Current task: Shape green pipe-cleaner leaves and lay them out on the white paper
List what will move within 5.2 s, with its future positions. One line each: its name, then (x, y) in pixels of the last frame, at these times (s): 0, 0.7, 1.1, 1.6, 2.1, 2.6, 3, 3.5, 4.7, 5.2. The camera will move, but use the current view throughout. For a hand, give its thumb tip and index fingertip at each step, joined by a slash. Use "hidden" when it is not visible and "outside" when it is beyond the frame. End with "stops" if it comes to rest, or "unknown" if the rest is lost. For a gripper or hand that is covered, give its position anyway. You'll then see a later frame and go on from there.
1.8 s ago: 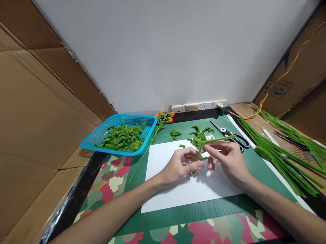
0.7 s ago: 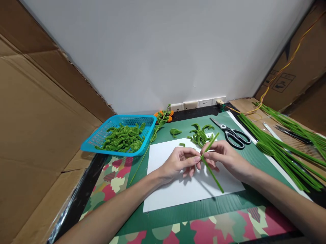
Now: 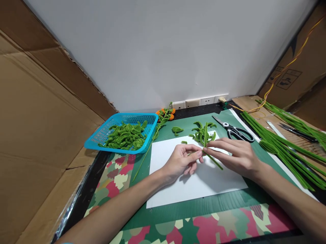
green pipe-cleaner leaf piece: (204, 149) (206, 159) (205, 157) (202, 152) (207, 138) (204, 147) (201, 142) (199, 154) (199, 150) (199, 147)
left hand: (204, 152)/(204, 156) (208, 160)/(203, 164) (205, 158)/(201, 164) (196, 160)/(198, 163) (200, 140)/(192, 143) (192, 144)/(191, 149) (198, 138)/(191, 141) (199, 141)/(192, 145) (201, 149)/(197, 154) (201, 147)/(201, 145)
right hand: (214, 152)/(203, 152) (219, 169)/(204, 165) (212, 158)/(202, 157) (201, 153)/(207, 159) (205, 139)/(209, 143) (203, 142)/(205, 153) (200, 143)/(200, 149) (195, 150)/(195, 158) (204, 147)/(204, 145) (206, 143)/(204, 146)

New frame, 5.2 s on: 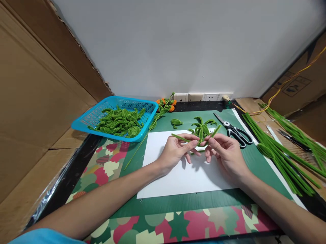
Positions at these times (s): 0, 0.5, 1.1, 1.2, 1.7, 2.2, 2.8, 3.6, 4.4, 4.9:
green pipe-cleaner leaf piece: (199, 143) (199, 146) (197, 148) (197, 149) (197, 150) (198, 152) (202, 151) (200, 148) (200, 150) (199, 151)
left hand: (202, 143)/(200, 140) (202, 143)/(199, 145) (200, 143)/(198, 145) (200, 143)/(197, 145) (201, 144)/(199, 149) (203, 148)/(202, 152) (205, 152)/(201, 155) (204, 148)/(198, 149) (204, 155)/(198, 156) (204, 154)/(199, 156)
right hand: (208, 139)/(204, 142) (204, 140)/(208, 137) (205, 147)/(197, 144) (204, 147)/(196, 146) (203, 146)/(198, 147) (202, 148)/(199, 143) (209, 137)/(209, 141) (202, 144)/(201, 144) (203, 150)/(200, 151) (205, 151)/(199, 153)

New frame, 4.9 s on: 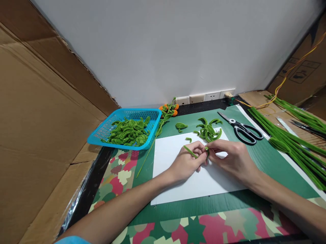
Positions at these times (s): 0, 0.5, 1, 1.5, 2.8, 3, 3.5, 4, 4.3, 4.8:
green pipe-cleaner leaf piece: (207, 152) (202, 148) (204, 150) (206, 151) (207, 149) (208, 150) (205, 147) (206, 148) (207, 149) (213, 163)
left hand: (212, 155)/(207, 157) (207, 145)/(203, 146) (208, 146)/(205, 148) (212, 149)/(204, 152) (214, 150)/(208, 151) (216, 154)/(207, 156) (210, 146)/(204, 147) (210, 147)/(205, 149) (210, 148)/(206, 150) (219, 166)/(208, 170)
right hand: (213, 151)/(207, 153) (210, 145)/(206, 136) (207, 146)/(205, 140) (209, 151)/(208, 148) (208, 145)/(205, 143) (209, 144)/(208, 148) (209, 145)/(201, 139) (208, 148)/(206, 144) (208, 148)/(206, 146) (217, 145)/(203, 137)

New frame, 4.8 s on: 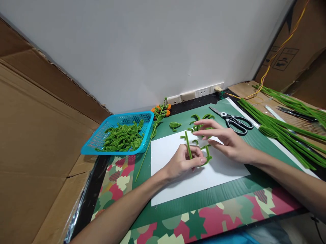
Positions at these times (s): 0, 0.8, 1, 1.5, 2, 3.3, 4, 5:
green pipe-cleaner leaf piece: (206, 159) (204, 152) (205, 153) (212, 163) (198, 142) (197, 142) (198, 139) (200, 141)
left hand: (212, 161)/(203, 166) (207, 148)/(201, 154) (209, 152)/(204, 156) (216, 163)/(209, 168) (200, 141)/(197, 145) (195, 139)/(199, 139) (200, 142)/(198, 136) (201, 143)/(200, 139)
right hand: (209, 141)/(194, 134) (203, 143)/(202, 146) (203, 143)/(203, 147) (209, 144)/(198, 146) (207, 141)/(199, 143) (207, 139)/(207, 141) (209, 138)/(208, 139) (206, 142)/(205, 141)

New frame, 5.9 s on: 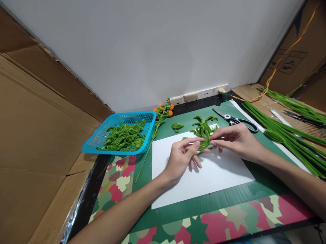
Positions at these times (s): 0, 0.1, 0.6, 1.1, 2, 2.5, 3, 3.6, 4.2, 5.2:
green pipe-cleaner leaf piece: (204, 144) (205, 145) (203, 145) (201, 145) (199, 144) (196, 144) (195, 144) (194, 143) (193, 143) (200, 150)
left hand: (202, 142)/(205, 140) (205, 146)/(205, 142) (207, 147)/(204, 147) (205, 146)/(203, 148) (205, 146)/(202, 148) (203, 144)/(202, 147) (202, 143)/(200, 148) (199, 142)/(196, 148) (199, 142)/(196, 148) (206, 150)/(203, 158)
right hand: (210, 144)/(209, 143) (210, 146)/(208, 144) (210, 145)/(206, 142) (209, 146)/(207, 149) (209, 146)/(207, 150) (208, 149)/(202, 148) (207, 149)/(203, 151) (206, 149)/(202, 150) (205, 150)/(202, 147) (210, 144)/(202, 145)

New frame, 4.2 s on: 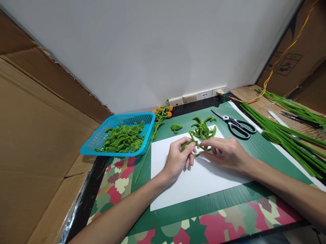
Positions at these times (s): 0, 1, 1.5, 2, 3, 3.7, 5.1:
green pipe-cleaner leaf piece: (192, 144) (199, 151) (197, 148) (194, 150) (197, 153) (199, 152) (200, 157)
left hand: (197, 143)/(195, 149) (205, 151)/(202, 159) (203, 148)/(202, 152) (201, 146)/(201, 154) (207, 153)/(206, 160) (201, 152)/(205, 159) (208, 155)/(205, 164)
right hand: (204, 151)/(201, 148) (208, 145)/(201, 146) (206, 149)/(201, 153) (211, 149)/(204, 150) (204, 151)/(203, 153) (202, 146)/(210, 161) (212, 153)/(203, 153)

